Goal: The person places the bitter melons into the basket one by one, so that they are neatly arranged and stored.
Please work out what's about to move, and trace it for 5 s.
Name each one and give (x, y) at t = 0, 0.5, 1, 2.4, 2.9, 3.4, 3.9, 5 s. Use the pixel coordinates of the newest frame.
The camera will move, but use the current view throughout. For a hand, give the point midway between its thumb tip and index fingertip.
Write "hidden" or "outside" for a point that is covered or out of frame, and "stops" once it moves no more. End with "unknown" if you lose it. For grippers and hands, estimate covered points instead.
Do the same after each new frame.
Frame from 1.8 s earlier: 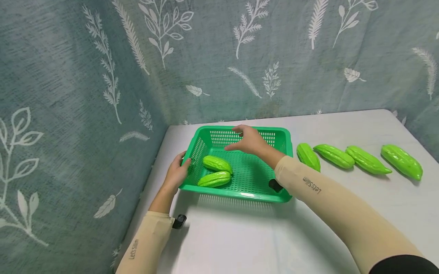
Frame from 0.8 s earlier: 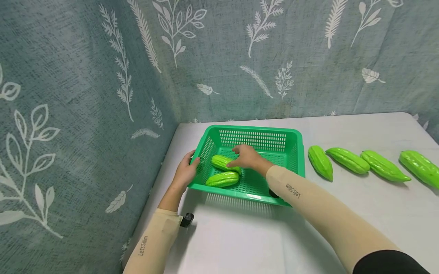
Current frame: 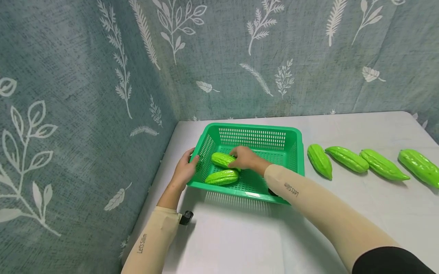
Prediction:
green bitter melon: (226, 161) (229, 149) (240, 126) (344, 120) (389, 137) (392, 139) (385, 143) (378, 144)
right hand: (223, 160) (226, 148) (237, 126) (341, 118) (386, 136) (389, 141) (383, 143) (370, 121)

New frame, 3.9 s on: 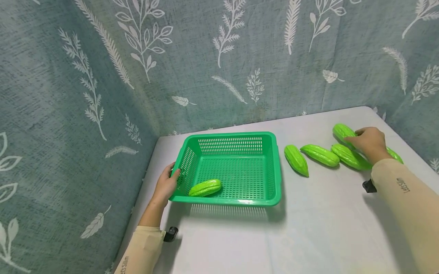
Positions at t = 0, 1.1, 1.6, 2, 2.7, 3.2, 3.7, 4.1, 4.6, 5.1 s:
green bitter melon: (206, 188) (206, 188) (206, 188) (206, 188) (206, 188) (206, 188) (204, 187) (204, 185) (221, 147) (258, 113)
right hand: (346, 136) (332, 118) (291, 103) (246, 116) (202, 155) (199, 171) (201, 185) (202, 183) (219, 148) (258, 116)

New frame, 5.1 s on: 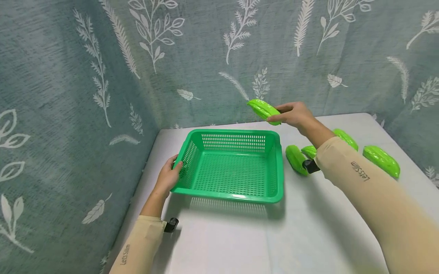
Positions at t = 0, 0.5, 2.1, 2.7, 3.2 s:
green bitter melon: (265, 112) (294, 107) (352, 187) stops
right hand: (265, 114) (294, 110) (354, 190) (354, 187) unknown

